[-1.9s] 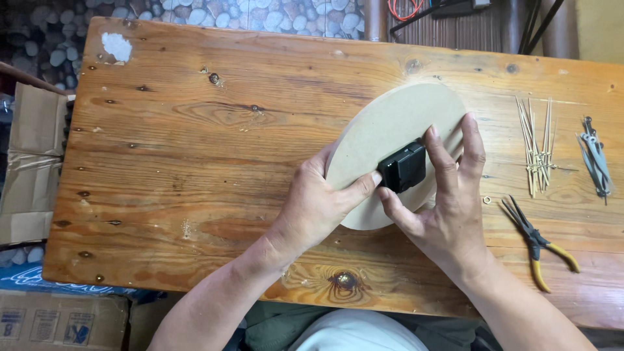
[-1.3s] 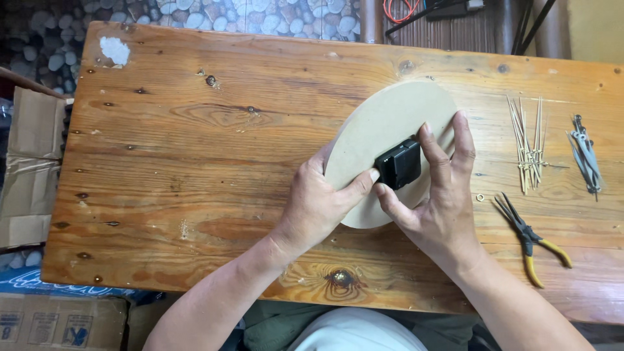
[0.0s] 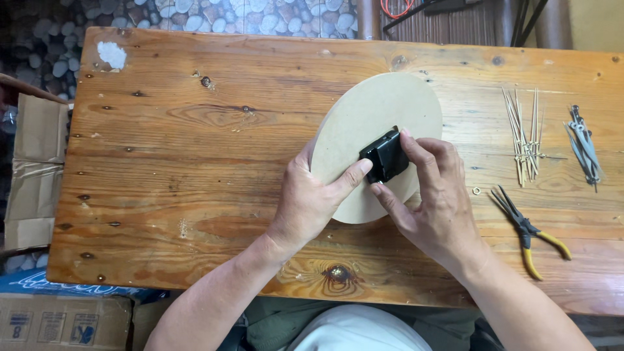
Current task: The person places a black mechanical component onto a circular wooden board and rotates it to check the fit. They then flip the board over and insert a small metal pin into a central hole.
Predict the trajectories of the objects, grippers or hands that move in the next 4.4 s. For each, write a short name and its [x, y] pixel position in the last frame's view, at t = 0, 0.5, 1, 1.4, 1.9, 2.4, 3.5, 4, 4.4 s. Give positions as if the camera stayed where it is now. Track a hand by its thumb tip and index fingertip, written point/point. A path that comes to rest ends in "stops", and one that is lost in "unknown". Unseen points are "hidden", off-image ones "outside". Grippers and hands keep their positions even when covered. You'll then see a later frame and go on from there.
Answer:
round wooden board: [376, 148] [378, 146] [384, 143] [385, 141] [389, 142] [384, 141] [386, 148] [386, 146] [388, 142]
black clock mechanism: [384, 156] [386, 156] [393, 152] [396, 150] [400, 150] [395, 149] [387, 148] stops
left hand: [366, 164]/[354, 141] [370, 168]/[350, 135] [375, 176]/[365, 141] [364, 180]/[364, 156] [367, 184]/[370, 152] [361, 181]/[363, 153] [372, 176]/[311, 116] [372, 175]/[317, 117] [369, 169]/[316, 118]
right hand: [377, 187]/[404, 134] [380, 188]/[408, 134] [385, 183]/[416, 132] [385, 184]/[418, 127] [387, 178]/[423, 123] [382, 183]/[417, 122] [404, 156]/[455, 110] [401, 160]/[458, 110] [405, 162]/[465, 109]

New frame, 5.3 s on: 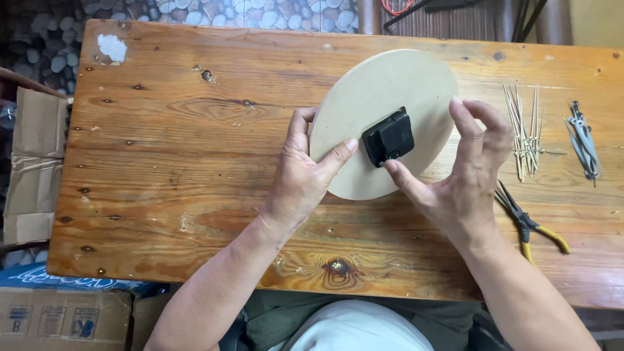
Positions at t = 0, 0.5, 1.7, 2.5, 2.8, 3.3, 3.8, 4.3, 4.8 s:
black clock mechanism: [388, 138] [400, 139] [405, 143] [404, 139] [400, 137] [398, 137] [396, 136] [398, 135] [391, 133]
left hand: [353, 143]/[331, 118] [364, 156]/[346, 133] [362, 148]/[362, 112] [361, 154]/[360, 120] [362, 153]/[361, 120] [361, 155]/[360, 119] [361, 154]/[361, 121] [362, 156]/[362, 118] [357, 149]/[359, 125]
right hand: [388, 160]/[454, 101] [384, 162]/[426, 122] [395, 162]/[426, 115] [393, 171]/[422, 114] [389, 167]/[420, 111] [388, 165]/[420, 111] [385, 165]/[418, 109] stops

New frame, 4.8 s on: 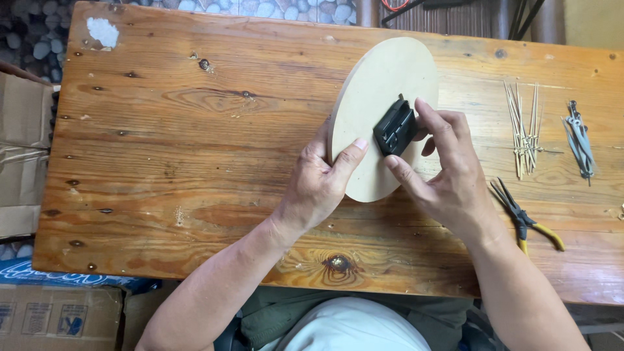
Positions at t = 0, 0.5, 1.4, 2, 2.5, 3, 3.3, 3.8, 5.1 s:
round wooden board: [383, 119] [380, 125] [380, 138] [386, 131] [383, 117] [387, 148] [382, 123] [387, 122] [388, 126]
black clock mechanism: [395, 128] [393, 131] [393, 136] [398, 136] [429, 120] [418, 126] [414, 133] [402, 135] [400, 137]
left hand: [362, 143]/[363, 118] [355, 138]/[358, 128] [350, 132]/[355, 116] [360, 141]/[363, 127] [343, 154]/[344, 100] [351, 170]/[374, 128] [351, 144]/[363, 126] [355, 148]/[366, 133] [360, 154]/[371, 144]
right hand: [392, 162]/[421, 100] [386, 167]/[407, 114] [401, 152]/[412, 123] [388, 165]/[416, 116] [419, 144]/[444, 113] [402, 153]/[433, 117] [400, 156]/[435, 112] [386, 160]/[425, 114] [378, 167]/[424, 123]

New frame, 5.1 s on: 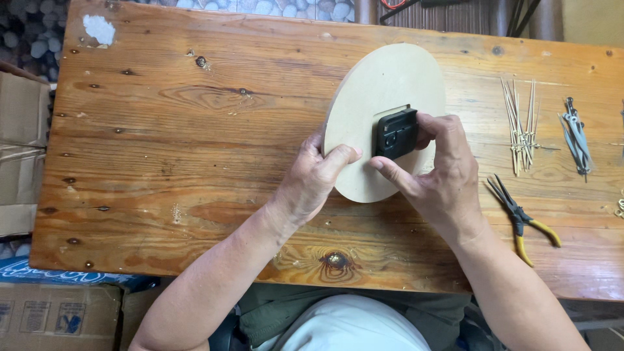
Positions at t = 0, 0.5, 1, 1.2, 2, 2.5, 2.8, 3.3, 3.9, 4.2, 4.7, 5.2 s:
round wooden board: [384, 123] [379, 116] [375, 120] [369, 122] [378, 125] [382, 126] [376, 127] [379, 129] [377, 108] [389, 110] [389, 111] [381, 115]
black clock mechanism: [397, 134] [390, 126] [384, 126] [381, 127] [387, 134] [384, 132] [379, 132] [380, 134] [381, 119] [396, 123] stops
left hand: [357, 150]/[368, 140] [358, 149]/[369, 137] [355, 145]/[366, 136] [356, 137]/[357, 137] [364, 145]/[362, 119] [370, 149]/[307, 85] [365, 146]/[306, 83] [365, 149]/[318, 92] [340, 113]/[323, 104] [355, 129]/[338, 114] [360, 133]/[344, 119] [352, 128]/[341, 94]
right hand: [375, 164]/[420, 119] [374, 154]/[404, 124] [378, 154]/[396, 123] [396, 146]/[388, 122] [390, 158]/[458, 83] [386, 157]/[456, 89] [401, 150]/[447, 92] [400, 154]/[450, 95] [394, 143]/[438, 118] [372, 151]/[428, 124] [380, 147]/[422, 123] [374, 148]/[417, 113]

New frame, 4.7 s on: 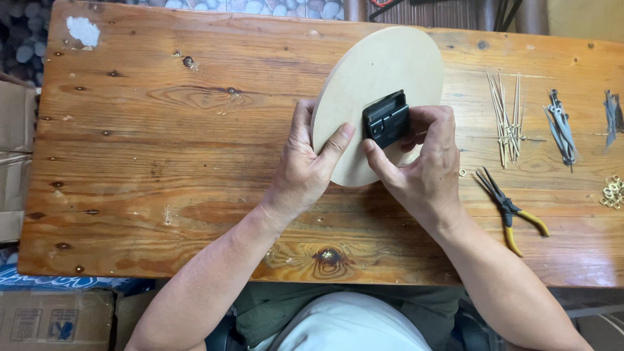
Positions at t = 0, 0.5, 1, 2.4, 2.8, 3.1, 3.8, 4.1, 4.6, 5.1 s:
round wooden board: [377, 106] [369, 110] [359, 110] [360, 120] [359, 122] [365, 122] [356, 119] [361, 118] [370, 115] [393, 130]
black clock mechanism: [387, 120] [382, 121] [393, 115] [375, 130] [373, 132] [376, 134] [368, 126] [369, 121] [374, 124] [394, 145]
left hand: [349, 128]/[333, 115] [341, 123]/[330, 90] [328, 111]/[330, 87] [327, 107]/[342, 87] [325, 107]/[342, 88] [328, 110]/[347, 90] [318, 102]/[334, 85] [310, 97]/[327, 80] [355, 136]/[329, 96] [345, 131]/[357, 112]
right hand: [369, 142]/[410, 118] [364, 144]/[405, 107] [392, 143]/[408, 89] [377, 154]/[384, 107] [376, 156]/[379, 107] [387, 152]/[382, 111] [383, 155]/[401, 86] [397, 131]/[442, 74] [396, 137]/[453, 72] [420, 151]/[465, 60]

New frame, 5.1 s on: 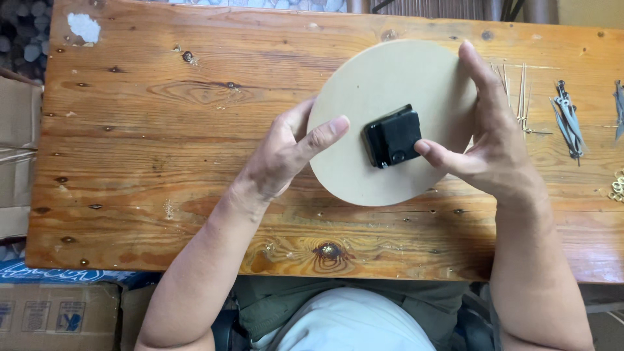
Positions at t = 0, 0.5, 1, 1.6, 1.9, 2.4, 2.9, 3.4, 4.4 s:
round wooden board: [392, 123] [383, 152] [381, 154] [373, 144] [366, 138] [379, 164] [380, 177] [374, 182] [377, 183]
black clock mechanism: [393, 137] [380, 165] [379, 165] [371, 150] [368, 140] [379, 164] [379, 178] stops
left hand: [342, 123]/[356, 104] [368, 163]/[350, 105] [366, 160]/[349, 109] [358, 144]/[334, 103] [354, 134]/[316, 107] [354, 170]/[330, 188] [344, 202]/[287, 220] [388, 196]/[393, 162] [386, 195]/[386, 163]
right hand: [421, 144]/[466, 50] [406, 171]/[430, 76] [414, 177]/[428, 79] [407, 158]/[432, 66] [401, 140]/[417, 82] [408, 153]/[402, 99] [402, 164]/[389, 112] [392, 167]/[386, 116] [414, 198]/[445, 160]

